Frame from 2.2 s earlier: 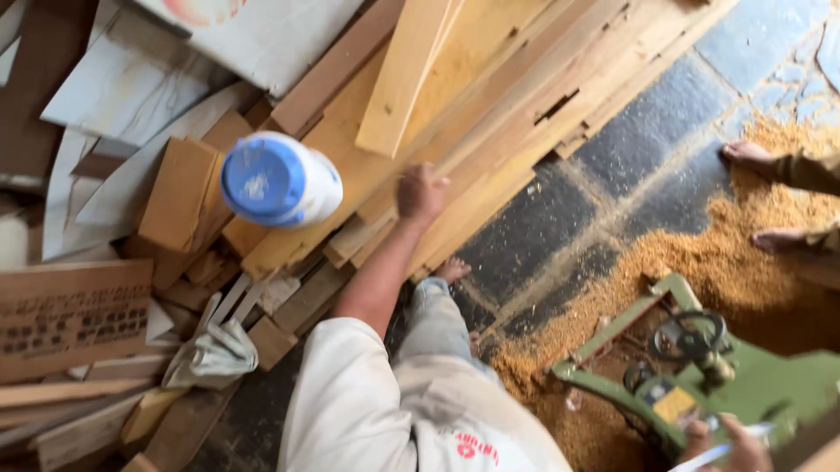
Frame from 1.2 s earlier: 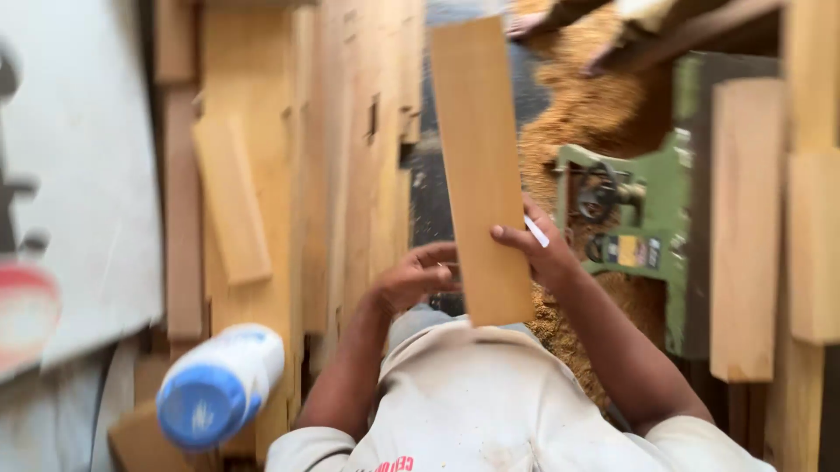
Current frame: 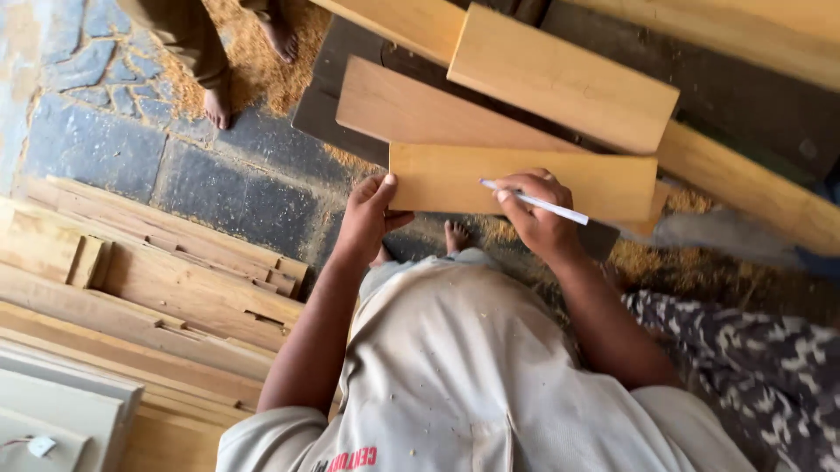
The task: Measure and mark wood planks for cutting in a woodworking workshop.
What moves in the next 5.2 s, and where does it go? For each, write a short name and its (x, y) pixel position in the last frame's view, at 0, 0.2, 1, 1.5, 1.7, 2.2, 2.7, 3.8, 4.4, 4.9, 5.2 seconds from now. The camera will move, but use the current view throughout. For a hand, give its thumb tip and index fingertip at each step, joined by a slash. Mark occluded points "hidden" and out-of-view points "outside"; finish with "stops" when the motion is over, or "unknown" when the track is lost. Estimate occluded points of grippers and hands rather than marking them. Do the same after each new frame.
short yellow wooden plank: (522, 182) (515, 170) (496, 146) (495, 160) (493, 155) (503, 153) (485, 149) hidden hidden hidden (547, 20)
short yellow wooden plank: outside outside outside outside outside outside outside outside (282, 417) (281, 309) (375, 185)
white pen: (535, 202) (564, 189) (674, 152) (693, 150) (711, 153) (500, 179) (617, 158) hidden (395, 252) (368, 349) (452, 261)
left hand: (389, 179)/(404, 182) (382, 164)/(396, 171) (369, 167)/(365, 142) (377, 150)/(365, 123) (353, 126)/(372, 133) (353, 119)/(375, 145) (353, 121)/(373, 149) (350, 370)/(346, 377) outside outside/(325, 438) (436, 380)/(444, 314)
right hand: (503, 197)/(500, 189) (530, 176)/(527, 172) (663, 129)/(665, 115) (662, 122)/(657, 122) (694, 110)/(690, 102) (472, 164)/(466, 152) (578, 136)/(577, 129) unknown

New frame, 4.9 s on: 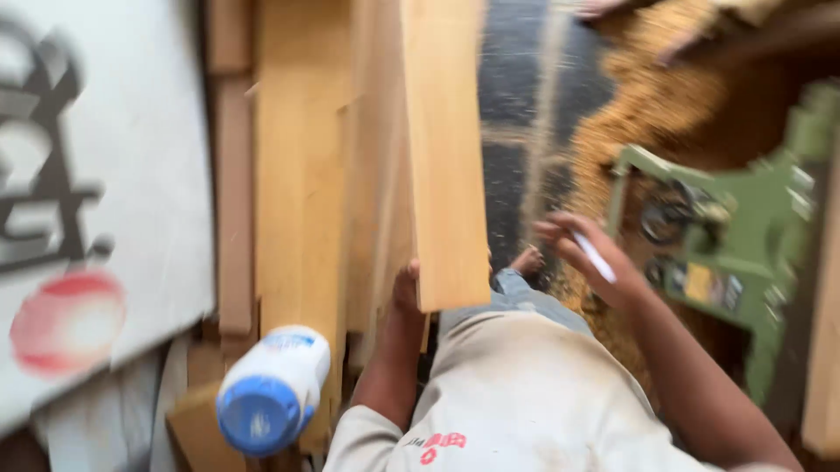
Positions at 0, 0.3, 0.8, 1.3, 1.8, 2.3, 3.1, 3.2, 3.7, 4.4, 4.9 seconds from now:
short yellow wooden plank: (445, 147) (775, 250) outside outside outside outside outside outside outside outside outside
white pen: (592, 256) (761, 309) outside outside outside outside outside outside outside outside outside
left hand: (416, 261)/(468, 244) (621, 335)/(647, 316) (813, 343)/(785, 312) outside/(826, 167) outside/(825, 135) outside (819, 172)/(819, 165) (822, 167)/(819, 165) (811, 166)/(810, 162) outside (817, 201)/outside
right hand: (572, 244)/(559, 216) (736, 284)/(728, 250) (837, 387)/outside outside outside outside outside outside outside outside outside

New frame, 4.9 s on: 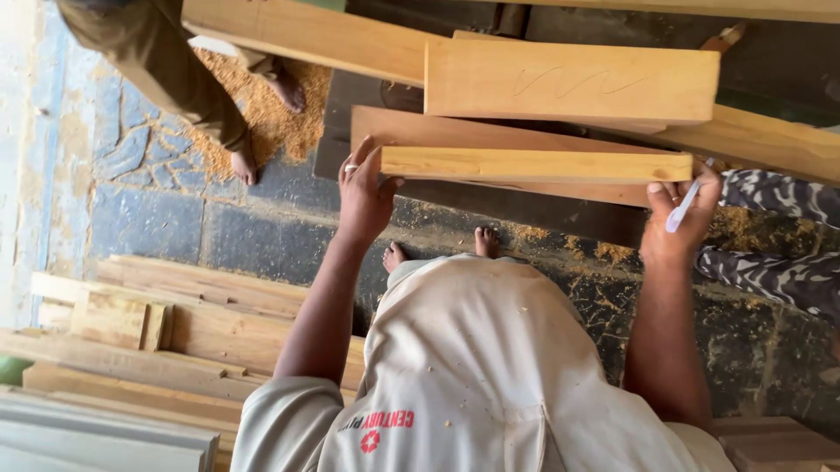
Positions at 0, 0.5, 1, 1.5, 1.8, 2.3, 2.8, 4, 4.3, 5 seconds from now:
short yellow wooden plank: (571, 81) (571, 81) (571, 81) (571, 81) (571, 81) (571, 81) (571, 81) (490, 88) (471, 176) (484, 193)
short yellow wooden plank: (535, 165) (522, 174) (514, 161) (498, 167) (463, 179) (454, 181) (452, 183) (463, 208) stops
white pen: (686, 201) (694, 211) (535, 211) (588, 207) (628, 181) (605, 178) (607, 186) (659, 121) (632, 214) (634, 182)
left hand: (398, 180)/(383, 148) (383, 189)/(378, 163) (386, 168)/(381, 153) (374, 176)/(368, 161) (337, 195)/(333, 179) (319, 194)/(315, 176) (344, 182)/(328, 187) (370, 84)/(354, 64) (351, 171)/(331, 144) (302, 215)/(288, 199)
right hand: (650, 188)/(687, 169) (679, 186)/(681, 178) (501, 198)/(496, 185) (558, 187)/(552, 177) (599, 159)/(619, 137) (563, 175)/(595, 144) (582, 168)/(610, 155) (621, 101)/(649, 96) (602, 187)/(625, 178) unknown

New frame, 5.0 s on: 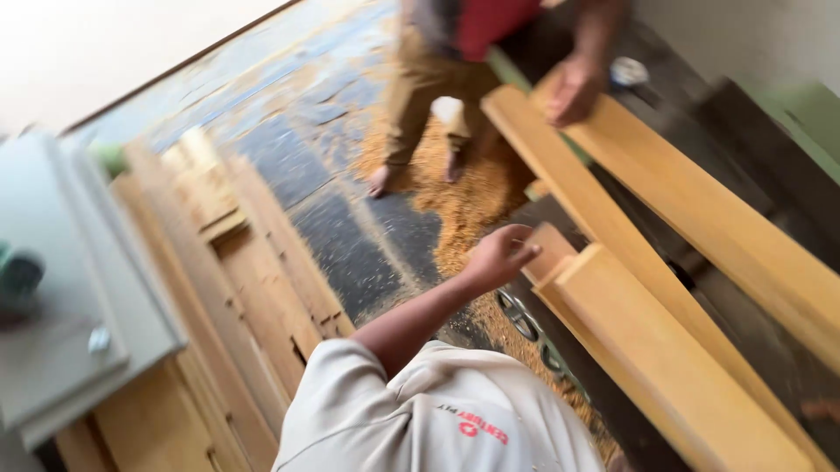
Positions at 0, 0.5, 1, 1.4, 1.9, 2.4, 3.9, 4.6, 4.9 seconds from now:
short yellow wooden plank: (677, 359) (662, 372) (580, 350) (580, 350) (580, 350) (580, 350) (580, 350) (544, 351) (573, 403)
left hand: (538, 248)/(528, 230) (280, 158)/(280, 153) (470, 179)/(469, 183) (520, 205)/(525, 204) (609, 305)/(610, 300) (624, 299)/(623, 290) (626, 164)/(618, 156) (606, 327)/(619, 301) (611, 336)/(633, 306)

